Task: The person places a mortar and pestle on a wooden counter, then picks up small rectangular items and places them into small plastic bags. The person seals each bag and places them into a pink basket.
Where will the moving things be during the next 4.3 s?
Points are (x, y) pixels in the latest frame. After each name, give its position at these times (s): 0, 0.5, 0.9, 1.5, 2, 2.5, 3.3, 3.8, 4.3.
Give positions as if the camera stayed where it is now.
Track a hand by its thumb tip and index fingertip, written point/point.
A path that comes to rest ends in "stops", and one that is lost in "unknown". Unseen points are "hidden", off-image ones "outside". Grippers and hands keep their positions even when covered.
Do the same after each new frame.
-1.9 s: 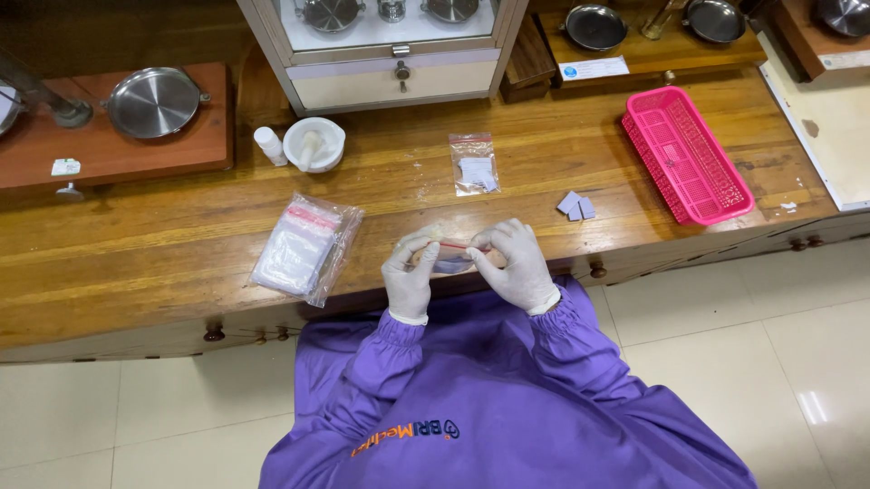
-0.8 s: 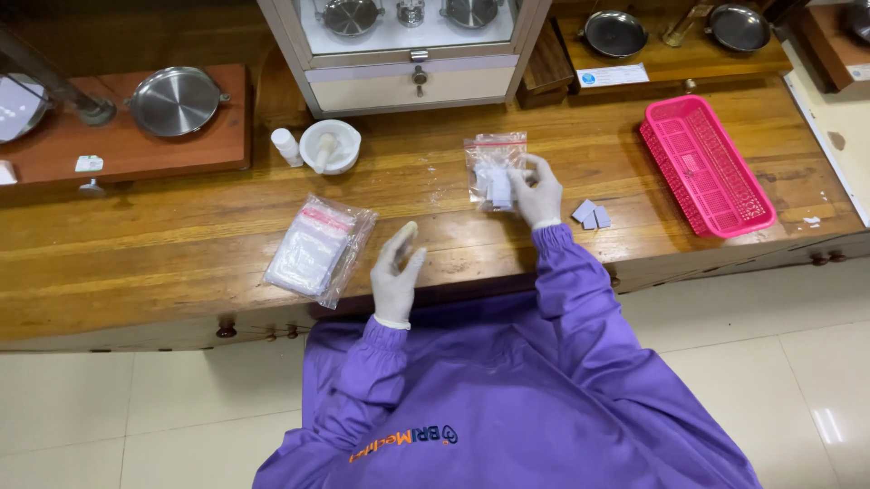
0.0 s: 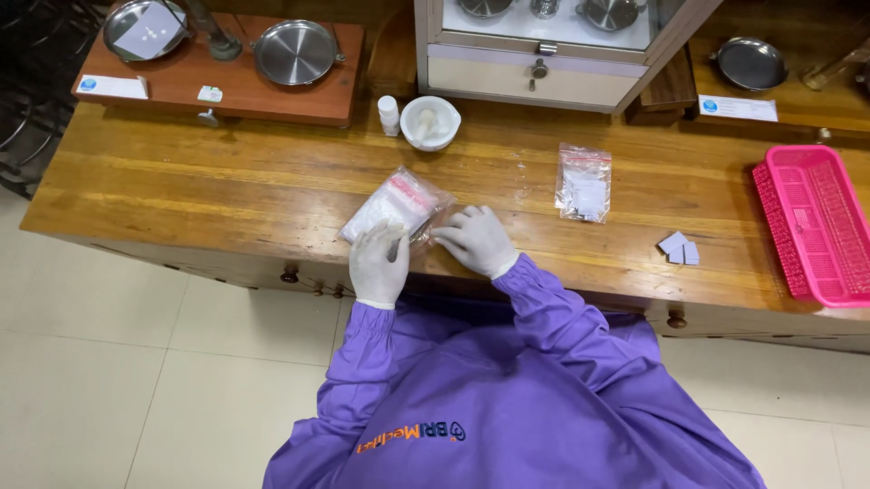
small zip bag with red seal: hidden hidden hidden (485, 252) (532, 247) (540, 277) (563, 328) (580, 285) (585, 280)
left hand: (410, 237)/(405, 233) (401, 234)/(399, 230) (416, 232)/(405, 218) (482, 245)/(481, 236) (551, 278)/(539, 256) (536, 269)/(534, 266) (579, 316)/(580, 317) (583, 268)/(580, 266) (587, 267)/(582, 264)
right hand: (436, 239)/(438, 235) (417, 223)/(415, 218) (432, 221)/(431, 219) (513, 251)/(508, 242) (541, 260)/(545, 254) (545, 275)/(553, 276) (589, 308)/(583, 301) (658, 245)/(673, 234) (653, 240)/(660, 234)

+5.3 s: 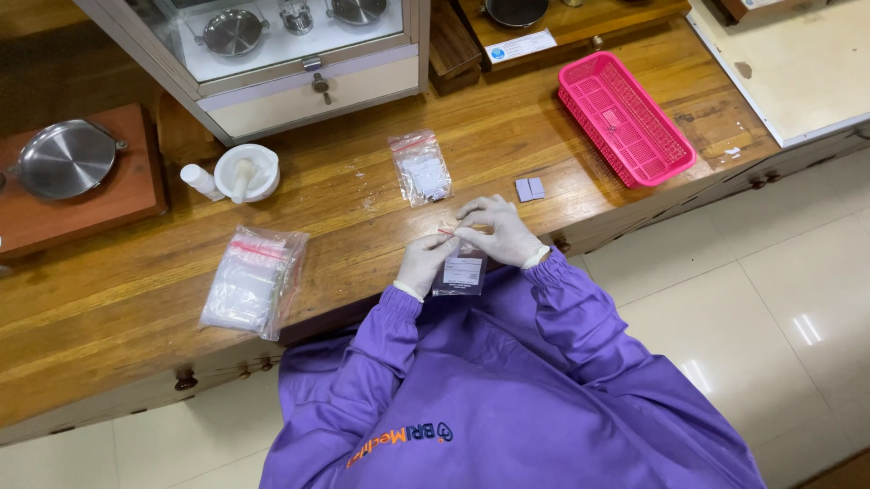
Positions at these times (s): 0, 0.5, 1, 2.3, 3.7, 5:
small folded lavender paper packet: (523, 190) (523, 189) (503, 205) hidden hidden hidden
small folded lavender paper packet: (536, 187) (536, 187) (536, 187) (536, 187) (476, 224) hidden
left hand: (465, 239)/(462, 237) (465, 237)/(463, 238) (469, 237)/(467, 235) (466, 234)/(463, 233) (465, 239)/(459, 232) (443, 244)/(439, 239)
right hand: (455, 234)/(458, 234) (524, 196)/(523, 172) (499, 202)/(501, 189) (461, 259)/(461, 254) (480, 219)/(474, 212) (465, 245)/(468, 239)

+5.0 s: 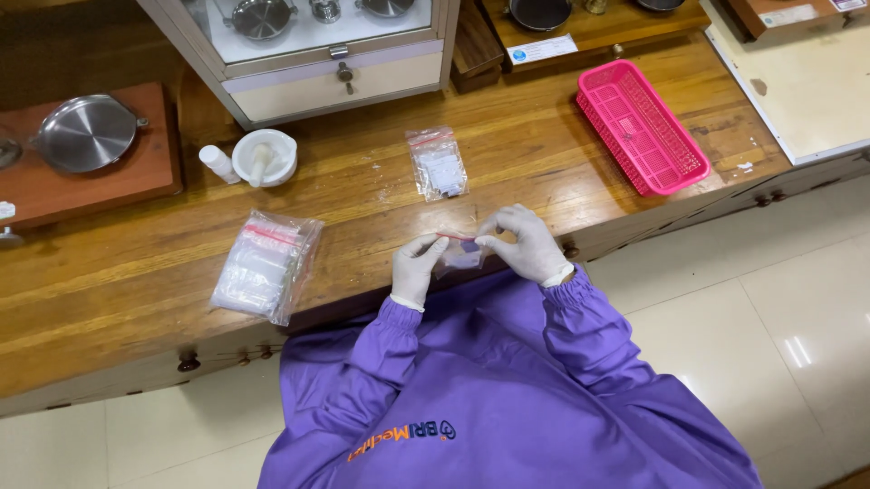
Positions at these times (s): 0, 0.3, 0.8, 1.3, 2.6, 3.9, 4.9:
small zip bag with red seal: (459, 253) (444, 253) (416, 266) (410, 272) (415, 264) (444, 158) (444, 158)
pink plastic basket: (642, 128) (642, 128) (642, 128) (642, 128) (642, 128) (635, 124) (578, 159)
left hand: (451, 240)/(447, 235) (444, 246)/(440, 240) (413, 250)/(410, 243) (414, 257)/(408, 250) (392, 251)/(395, 246) (440, 247)/(448, 240) (466, 245)/(471, 236)
right hand: (474, 241)/(477, 235) (458, 244)/(463, 232) (432, 255)/(436, 251) (422, 260)/(424, 256) (429, 264)/(432, 252) (617, 173)/(636, 154) (596, 194)/(609, 172)

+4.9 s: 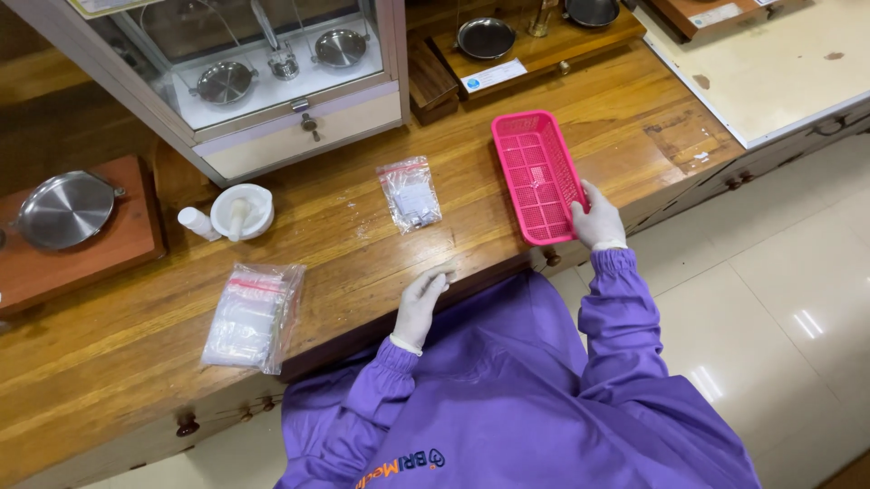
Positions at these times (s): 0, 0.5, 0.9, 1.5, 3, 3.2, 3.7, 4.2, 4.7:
small zip bag with red seal: (400, 198) (400, 198) (400, 198) (400, 198) (400, 198) (400, 198) (404, 189) (333, 212) (340, 224)
small zip bag with red seal: (411, 194) (411, 194) (411, 194) (413, 190) (330, 208) (331, 207) (331, 207) hidden hidden
pink plastic basket: (540, 178) (528, 180) (364, 269) (350, 275) (352, 276) (355, 275) (357, 274) stops
left hand: (445, 273)/(450, 264) (473, 266)/(453, 232) (360, 305)/(321, 272) (344, 306)/(314, 275) (351, 306)/(321, 273) stops
right hand: (567, 206)/(576, 183) (554, 232)/(558, 210) (417, 285)/(409, 262) (424, 167)/(433, 158) (351, 175)/(352, 160) (393, 155)/(397, 143) (426, 163)/(428, 158) (352, 177)/(343, 172) (355, 178)/(352, 166)

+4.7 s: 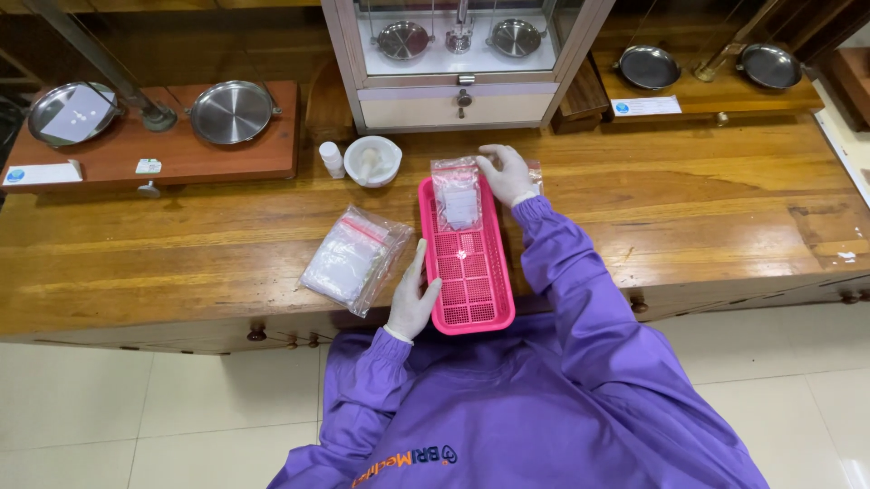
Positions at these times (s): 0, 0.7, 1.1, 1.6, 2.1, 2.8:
small zip bag with red seal: (533, 177) (526, 198) (527, 202) (518, 181) (446, 211) (446, 192)
left hand: (438, 280)/(422, 241) (440, 281)/(425, 243) (439, 281)/(424, 243) (439, 280)/(423, 244) (398, 306)/(384, 284) (364, 297)/(365, 282)
right hand: (477, 163)/(479, 150) (532, 183)/(539, 180) (534, 186)/(539, 178) (539, 154)/(537, 137) (464, 193)/(461, 158) (453, 224)/(448, 223)

